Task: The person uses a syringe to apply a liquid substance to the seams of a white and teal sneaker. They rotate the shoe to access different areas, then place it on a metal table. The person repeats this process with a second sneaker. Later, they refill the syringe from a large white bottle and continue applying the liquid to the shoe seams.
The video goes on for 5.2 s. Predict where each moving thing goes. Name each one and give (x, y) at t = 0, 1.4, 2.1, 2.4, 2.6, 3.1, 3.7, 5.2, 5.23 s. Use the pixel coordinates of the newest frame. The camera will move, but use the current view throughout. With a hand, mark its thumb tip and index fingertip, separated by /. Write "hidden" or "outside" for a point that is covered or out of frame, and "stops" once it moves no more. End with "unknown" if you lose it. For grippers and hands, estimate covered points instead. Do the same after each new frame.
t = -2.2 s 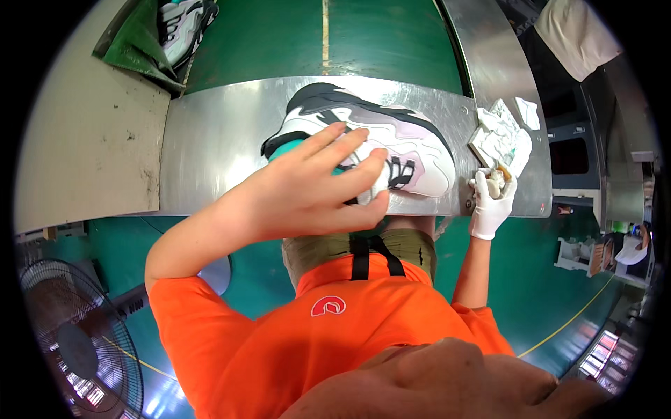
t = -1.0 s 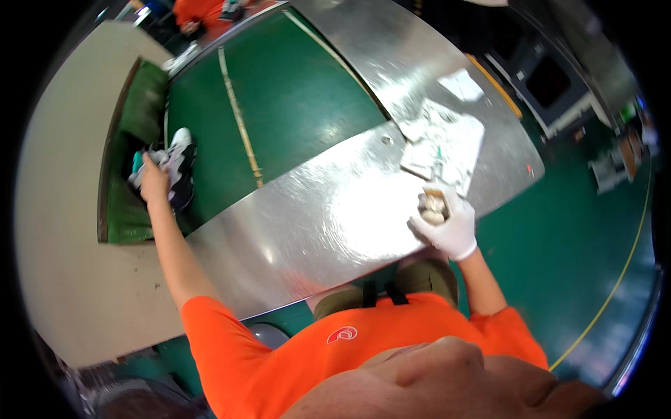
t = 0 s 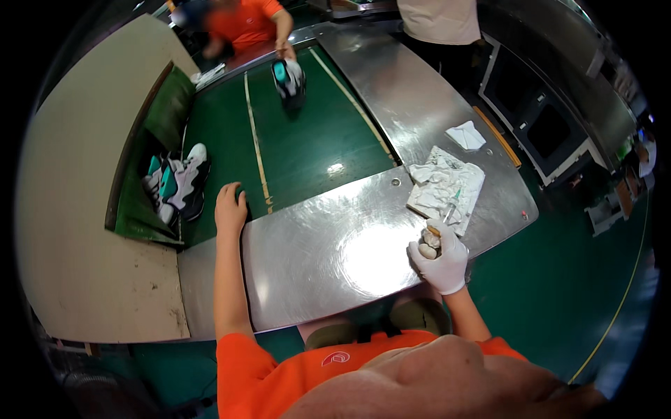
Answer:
syringe with teal tip and padded plunger: (441, 224) (450, 215) (401, 239) (391, 240) (389, 240) (391, 240) (399, 238) (414, 239) (414, 242)
white, black and lilac sneaker: (288, 80) (313, 214) (310, 263) stops
left hand: (241, 193)/(238, 184) (303, 257)/(311, 244) (303, 306)/(309, 301) (304, 309)/(308, 302) (304, 309)/(309, 302) (303, 308)/(310, 300) stops
right hand: (415, 243)/(432, 223) (431, 246)/(440, 218) (452, 247)/(405, 233) (440, 248)/(395, 236) (432, 248)/(393, 235) (431, 248)/(397, 238) (436, 249)/(408, 237) (460, 248)/(423, 238) (460, 249)/(423, 238)

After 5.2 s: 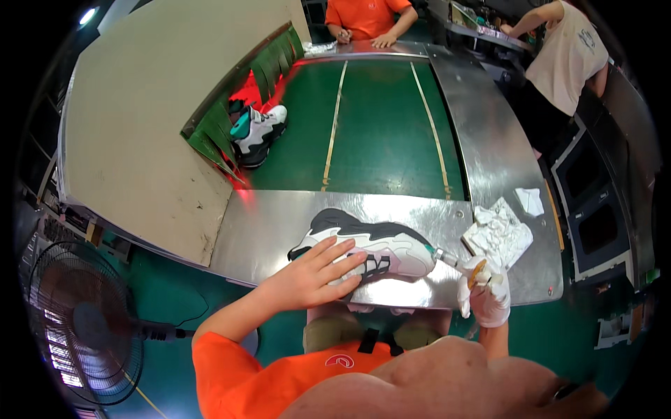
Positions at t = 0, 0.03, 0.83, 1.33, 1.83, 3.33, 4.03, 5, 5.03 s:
syringe with teal tip and padded plunger: (460, 266) (459, 269) (463, 266) (462, 270) (461, 272) (438, 263) (485, 239) (451, 217) (450, 217)
white, black and lilac sneaker: (365, 247) (364, 250) (363, 255) (365, 259) (363, 259) (380, 233) (367, 249) (362, 258) (362, 258)
left hand: (340, 287)/(354, 278) (341, 288)/(355, 279) (347, 295)/(358, 286) (357, 303)/(367, 292) (352, 307)/(368, 293) (358, 262)/(371, 234) (349, 296)/(372, 277) (353, 306)/(372, 289) (353, 306)/(372, 289)
right hand: (495, 288)/(466, 269) (495, 289)/(466, 270) (497, 289)/(466, 268) (495, 294)/(461, 274) (488, 300)/(458, 276) (422, 305)/(431, 269) (460, 272)/(481, 243) (416, 249)/(439, 219) (416, 250)/(439, 221)

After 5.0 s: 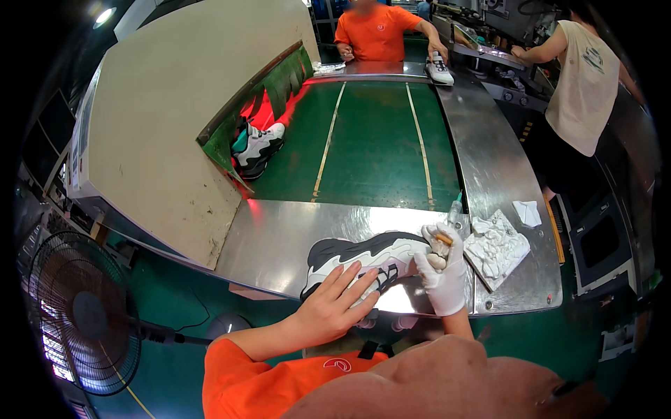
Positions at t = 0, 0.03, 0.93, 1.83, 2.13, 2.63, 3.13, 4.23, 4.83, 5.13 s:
syringe with teal tip and padded plunger: (450, 225) (450, 225) (491, 277) (454, 288) (453, 285) (438, 260) (430, 267) (429, 204) (407, 192) (415, 206)
white, black and lilac sneaker: (365, 264) (365, 264) (367, 271) (368, 269) (371, 263) (380, 231) (389, 221) (379, 233) (367, 228) (369, 235)
left hand: (355, 310)/(373, 293) (355, 310)/(373, 293) (358, 310)/(367, 301) (357, 308)/(369, 302) (360, 301)/(370, 293) (349, 252)/(365, 221) (394, 194)/(399, 191) (376, 184)/(389, 167) (355, 177)/(367, 163) (347, 178)/(357, 167)
right hand: (417, 257)/(438, 228) (417, 257)/(439, 229) (471, 295)/(483, 276) (454, 331)/(452, 293) (451, 329)/(452, 290) (427, 298)/(431, 267) (416, 307)/(423, 273) (449, 254)/(430, 212) (438, 228)/(408, 196) (437, 240)/(414, 211)

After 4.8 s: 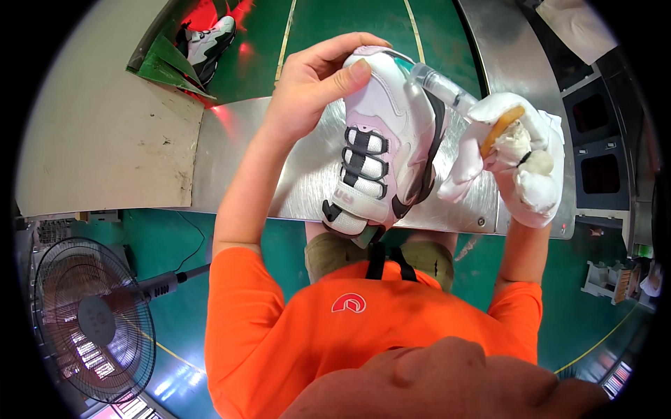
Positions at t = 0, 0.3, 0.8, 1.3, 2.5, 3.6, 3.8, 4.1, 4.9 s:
syringe with teal tip and padded plunger: (467, 106) (466, 121) (454, 141) (460, 155) (524, 177) (512, 184) (515, 183) stops
white, black and lilac sneaker: (386, 141) (385, 145) (379, 156) (371, 155) (354, 91) (248, 17) stops
left hand: (366, 66)/(380, 43) (350, 66)/(362, 49) (322, 74)/(339, 72) (319, 73)/(332, 79) (295, 31)/(309, 37) (337, 73)/(339, 63) (330, 70)/(330, 61) (331, 68)/(331, 60) (336, 69)/(335, 62)
right hand: (514, 183)/(463, 110) (495, 182)/(461, 126) (485, 185)/(450, 147) (493, 192)/(457, 160) (498, 194)/(520, 164) (484, 194)/(503, 181) (485, 194)/(508, 181) (487, 188)/(505, 175) (494, 179)/(514, 168)

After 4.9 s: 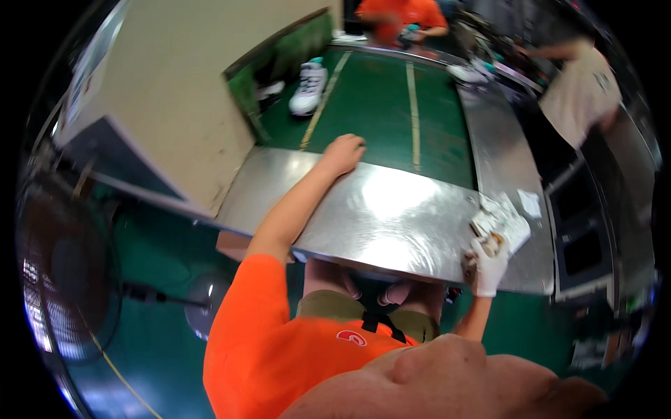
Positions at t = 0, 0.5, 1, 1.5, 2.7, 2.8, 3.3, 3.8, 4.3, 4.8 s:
syringe with teal tip and padded plunger: (495, 239) (493, 241) (496, 241) (495, 243) (484, 239) (488, 235) (497, 251) (472, 231) (479, 235) (482, 248)
white, black and lilac sneaker: (410, 37) (410, 37) (410, 37) (410, 37) (418, 105) (441, 109) (374, 234) (374, 236) (363, 240) (353, 244)
left hand: (362, 149)/(362, 144) (370, 151)/(369, 147) (365, 152)/(365, 149) (363, 151)/(363, 148) (445, 105)/(431, 82) (444, 121)/(452, 103) (355, 236)/(372, 230) (357, 243)/(372, 235) (357, 240)/(374, 234) (360, 251)/(378, 241)
right hand: (475, 241)/(492, 232) (480, 242)/(495, 232) (477, 247)/(492, 237) (474, 251)/(489, 239) (457, 252)/(475, 237) (460, 248)/(478, 234) (496, 261)/(492, 255) (509, 249)/(471, 236) (513, 250)/(477, 243) (515, 267)/(475, 258)

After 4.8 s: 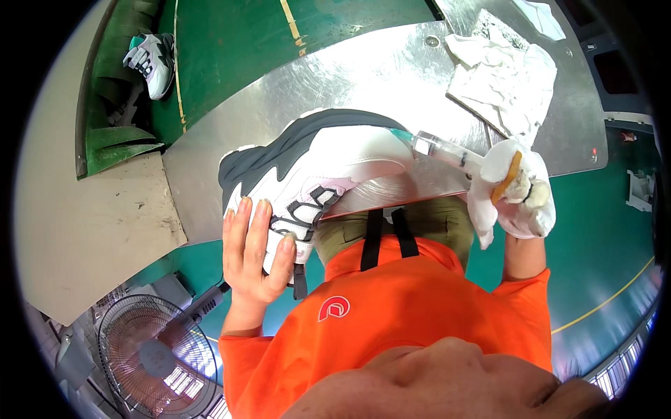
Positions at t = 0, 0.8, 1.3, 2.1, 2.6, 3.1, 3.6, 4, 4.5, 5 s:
syringe with teal tip and padded plunger: (472, 162) (472, 190) (472, 200) (440, 173) (417, 165) (420, 159) (340, 102) (260, 73) (309, 84) (331, 88)
white, black and lilac sneaker: (309, 173) (310, 176) (310, 180) (305, 138) (301, 112) (306, 106) (201, 231) (228, 150) (266, 134) (264, 134)
left hand: (287, 237)/(288, 232) (289, 237)/(291, 234) (292, 236)/(296, 235) (263, 199)/(260, 157) (220, 173)/(262, 83) (387, 96)/(390, 86) (161, 102)/(199, 18) (149, 96)/(175, 64) (182, 92)/(209, 83) (188, 89)/(218, 82)
right hand: (540, 222)/(467, 170) (526, 256)/(469, 191) (525, 272)/(467, 193) (416, 252)/(426, 189) (401, 230)/(403, 184) (406, 229)/(411, 175) (428, 265)/(354, 142) (328, 122)/(266, 81) (354, 105)/(316, 89) (373, 107)/(346, 92)

